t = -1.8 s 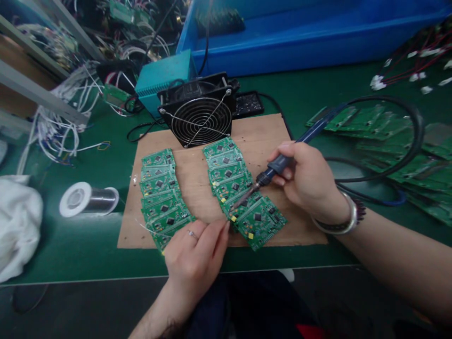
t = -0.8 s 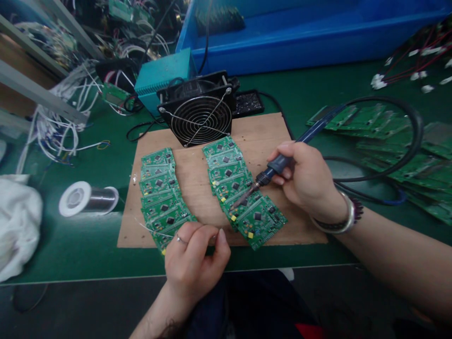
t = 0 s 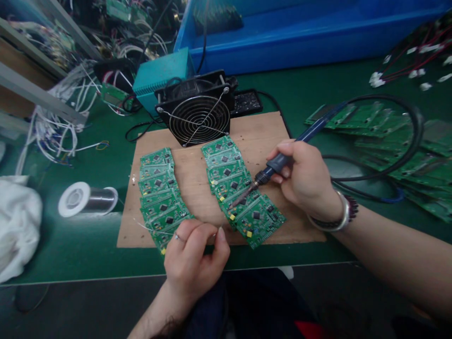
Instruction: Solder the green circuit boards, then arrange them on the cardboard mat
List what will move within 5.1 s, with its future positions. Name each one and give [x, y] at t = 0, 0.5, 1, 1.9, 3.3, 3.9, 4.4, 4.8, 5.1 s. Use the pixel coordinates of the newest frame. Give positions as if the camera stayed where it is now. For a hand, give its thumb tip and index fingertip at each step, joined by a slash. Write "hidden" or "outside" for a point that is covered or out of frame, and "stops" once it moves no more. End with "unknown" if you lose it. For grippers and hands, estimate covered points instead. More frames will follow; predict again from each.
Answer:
blue soldering iron: [278, 164] [276, 162] [277, 162] [290, 166] [288, 167] [293, 162] [294, 164] [293, 166] [291, 168]
strand of solder wire: [160, 233] [160, 233] [161, 233] [169, 234] [171, 233] [161, 243] [150, 253] [168, 244] [168, 245]
left hand: [213, 226]/[218, 239] [214, 225]/[218, 240] [213, 227]/[218, 239] [229, 242]/[233, 254] [228, 235]/[233, 246] unknown
right hand: [276, 146]/[275, 158] [277, 148]/[279, 158] [281, 147]/[278, 154] [285, 145]/[284, 160] [284, 148]/[284, 162] [289, 144]/[289, 155] [290, 140]/[289, 156] [287, 148]/[289, 162] [281, 147]/[286, 165]

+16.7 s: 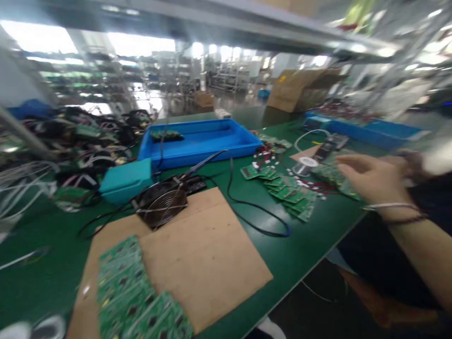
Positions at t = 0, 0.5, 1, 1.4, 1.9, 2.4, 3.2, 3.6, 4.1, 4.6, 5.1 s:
batch of green circuit boards: [133, 297] [151, 290] [150, 286] [146, 275] [159, 263] [152, 250] [131, 252] [127, 252] [127, 250] [131, 252] [139, 251]
right hand: [336, 163]/[332, 163] outside/[152, 299] outside/[146, 288] [136, 334]/[134, 279] [148, 298]/[151, 264] [134, 284]/[146, 250] [116, 288]/[127, 244] [96, 289]/[124, 243] [99, 297]/[123, 242] [117, 289]/[116, 245] [112, 276]/[137, 233]

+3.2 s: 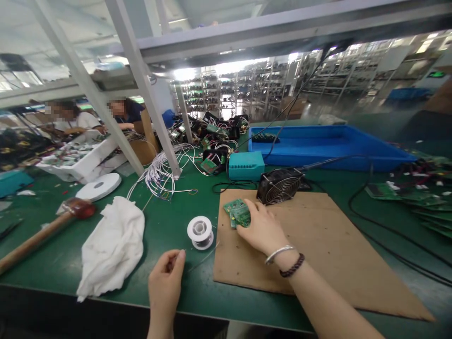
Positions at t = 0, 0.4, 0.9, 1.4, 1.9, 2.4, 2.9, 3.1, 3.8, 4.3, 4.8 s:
batch of green circuit boards: [238, 212] [234, 211] [234, 210] [236, 212] [243, 214] [242, 215] [243, 216] [241, 217] [268, 237] stops
right hand: [242, 226]/[245, 202] [230, 220]/[242, 202] [230, 225]/[241, 201] [239, 227]/[238, 200] [240, 217]/[252, 198] [240, 222]/[251, 212] [250, 229]/[242, 197] [242, 232]/[237, 195] [310, 255]/[299, 220] [309, 245]/[304, 235] [303, 272]/[292, 225]

